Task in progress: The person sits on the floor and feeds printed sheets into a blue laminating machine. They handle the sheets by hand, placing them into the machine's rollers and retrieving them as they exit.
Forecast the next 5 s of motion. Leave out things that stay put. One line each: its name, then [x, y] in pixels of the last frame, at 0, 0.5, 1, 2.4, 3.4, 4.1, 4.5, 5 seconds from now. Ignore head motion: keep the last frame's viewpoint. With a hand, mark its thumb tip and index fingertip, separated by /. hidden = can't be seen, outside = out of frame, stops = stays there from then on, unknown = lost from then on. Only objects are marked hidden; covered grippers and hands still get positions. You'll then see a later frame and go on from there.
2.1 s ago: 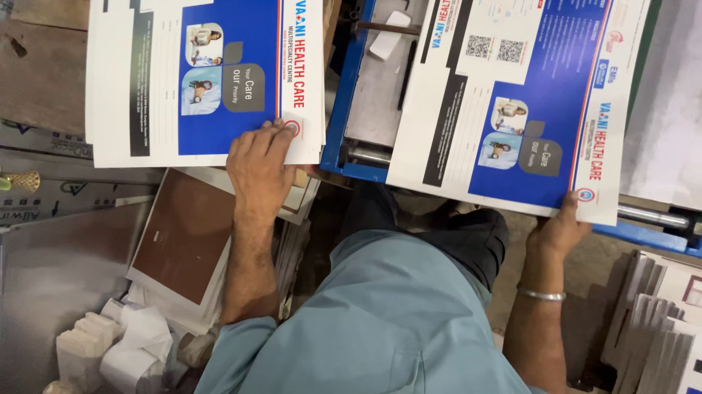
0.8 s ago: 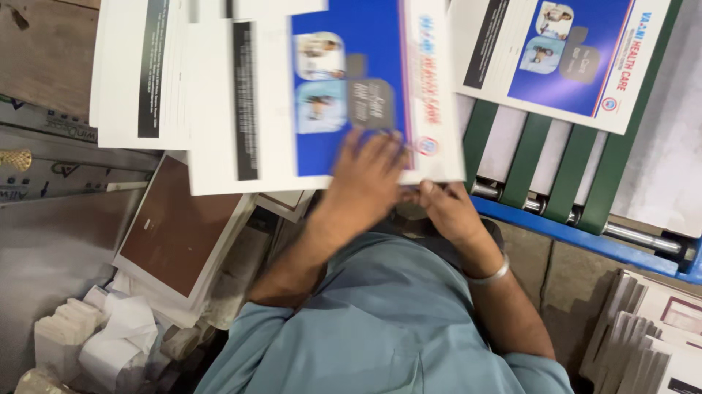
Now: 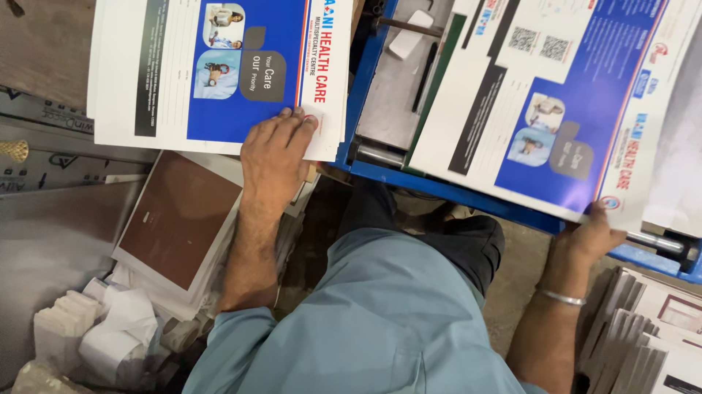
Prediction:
printed health care sheet: [551, 96] [528, 128] [539, 93] [645, 37] hidden hidden hidden hidden
printed health care sheet: [222, 66] [222, 66] [222, 66] [482, 83] [545, 117] [580, 80] [608, 47] [608, 47]
left hand: [306, 147]/[311, 117] [302, 147]/[310, 121] [304, 141]/[310, 120] [324, 159]/[309, 114] [303, 143]/[305, 116] [305, 138]/[303, 117] [307, 142]/[303, 119] [286, 158]/[300, 122]
right hand: [597, 203]/[616, 194] [565, 245]/[580, 234] [592, 184]/[596, 174] [565, 161]/[586, 141] [563, 242]/[579, 231] [584, 165]/[574, 163] [592, 148]/[580, 144] [523, 158]/[515, 151]

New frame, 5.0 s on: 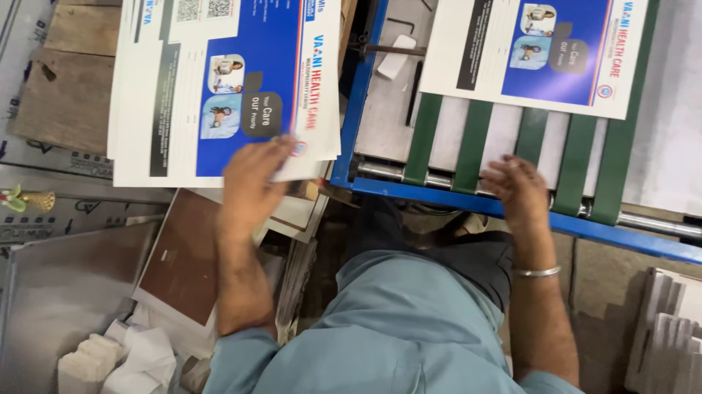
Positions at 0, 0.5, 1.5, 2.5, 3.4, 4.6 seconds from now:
printed health care sheet: [228, 79] [353, 90] [517, 115] [525, 65] hidden hidden
printed health care sheet: hidden [162, 88] [162, 88] [209, 79] [540, 82] [521, 94]
left hand: [284, 174]/[294, 140] [403, 210]/[396, 166] [302, 155]/[301, 130] [264, 154]/[270, 121] [301, 154]/[294, 125] [294, 159]/[291, 138]
right hand: [512, 159]/[505, 154] [461, 165]/[462, 144] [583, 224]/[596, 208] [534, 176]/[528, 170] [614, 181]/[638, 171] [598, 188]/[604, 176]

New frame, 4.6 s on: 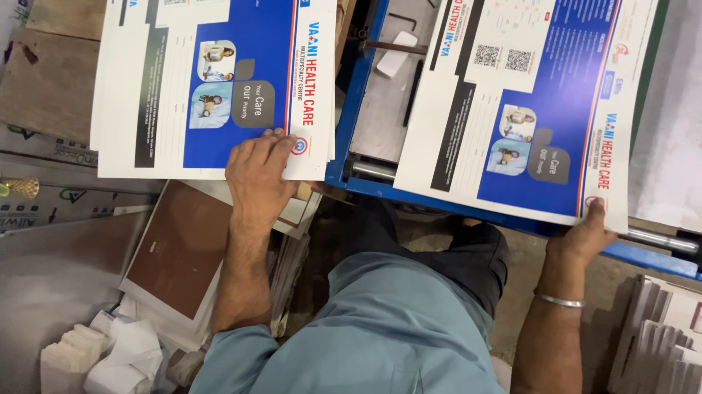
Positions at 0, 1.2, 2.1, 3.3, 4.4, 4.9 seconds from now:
printed health care sheet: [526, 98] [566, 51] hidden hidden hidden hidden
printed health care sheet: [217, 79] [364, 96] [517, 122] [531, 77] hidden hidden
printed health care sheet: hidden [160, 85] [160, 85] [218, 74] [535, 96] [530, 118]
left hand: [295, 159]/[293, 137] [381, 210]/[375, 164] [302, 162]/[298, 125] [290, 167]/[296, 135] [301, 150]/[305, 120] [285, 122]/[285, 109]
right hand: [600, 197]/[606, 185] [477, 166]/[479, 147] [583, 241]/[596, 226] [590, 206]/[584, 205] [615, 194]/[632, 181] [591, 237]/[607, 226]

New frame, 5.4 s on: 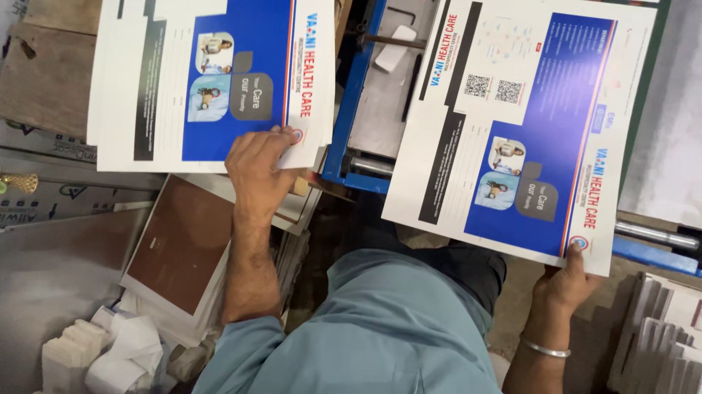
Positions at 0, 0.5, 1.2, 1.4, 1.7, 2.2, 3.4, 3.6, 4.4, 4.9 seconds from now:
printed health care sheet: [518, 129] [530, 90] [523, 63] [523, 63] [523, 63] hidden hidden hidden hidden hidden
printed health care sheet: [214, 74] [216, 75] [263, 89] [325, 95] [443, 98] [528, 99] [517, 95] [527, 70] [527, 70] hidden
printed health care sheet: hidden hidden [215, 80] [215, 80] [215, 80] [215, 80] [215, 80] [215, 80] [366, 97] [537, 98]
left hand: [300, 157]/[295, 136] [292, 153]/[286, 126] [333, 169]/[341, 138] [414, 225]/[411, 175] [335, 172]/[319, 129] [304, 156]/[307, 122] [301, 153]/[300, 129] [304, 162]/[301, 129] [393, 208]/[388, 159] [304, 141]/[307, 115]
right hand: [577, 242]/[588, 230] [593, 189]/[592, 184] [468, 201]/[455, 179] [441, 180]/[435, 162] [552, 178]/[566, 161] [610, 208]/[624, 197] [592, 197]/[592, 189] [585, 203]/[579, 199] [488, 169]/[492, 151] [622, 199]/[640, 197]

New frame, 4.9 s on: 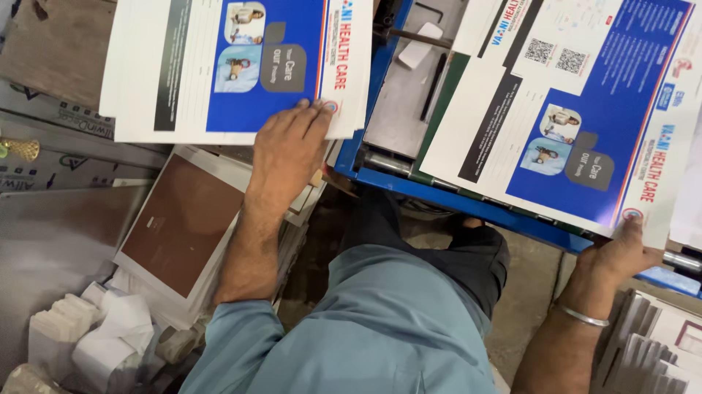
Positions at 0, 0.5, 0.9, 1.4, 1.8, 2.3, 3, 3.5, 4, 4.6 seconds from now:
printed health care sheet: [565, 104] [545, 136] [559, 131] [560, 89] [592, 68] [592, 68] hidden hidden hidden hidden
printed health care sheet: [239, 63] [239, 63] [239, 63] [239, 63] [224, 50] [379, 84] [567, 103] [527, 154] [544, 114] [543, 85]
left hand: [321, 133]/[327, 106] [322, 149]/[323, 109] [318, 138]/[321, 114] [321, 141]/[319, 114] [269, 109]/[270, 78] [424, 223]/[425, 167] [316, 140]/[321, 114] [312, 143]/[312, 111] [301, 137]/[315, 112] [308, 140]/[313, 113]
right hand: [633, 212]/[651, 211] [593, 262]/[602, 251] [596, 248]/[608, 236] [597, 205]/[591, 196] [560, 211]/[551, 203] [475, 184]/[477, 162] [626, 219]/[641, 208] [571, 272]/[583, 260] [603, 216]/[612, 205] [563, 217]/[562, 210]

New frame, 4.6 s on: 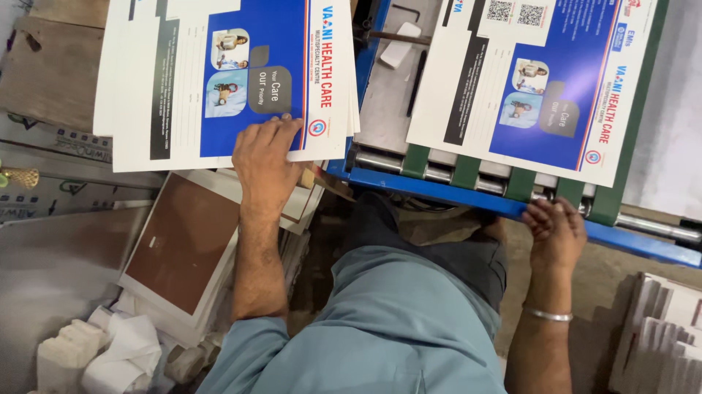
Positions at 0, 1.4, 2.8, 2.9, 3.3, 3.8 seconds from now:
printed health care sheet: [230, 74] [530, 103] [525, 73] [530, 68] [547, 46] [547, 46]
printed health care sheet: hidden [215, 72] [215, 72] [215, 72] [218, 69] [336, 80]
left hand: [297, 146]/[299, 119] [273, 149]/[277, 119] [282, 147]/[285, 129] [279, 150]/[285, 129] [281, 162]/[281, 134] [402, 197]/[408, 163]
right hand: [560, 204]/[558, 197] [613, 207]/[622, 194] [573, 177]/[565, 170] [571, 165]/[562, 159] [540, 172]/[534, 165] [433, 169]/[430, 148]

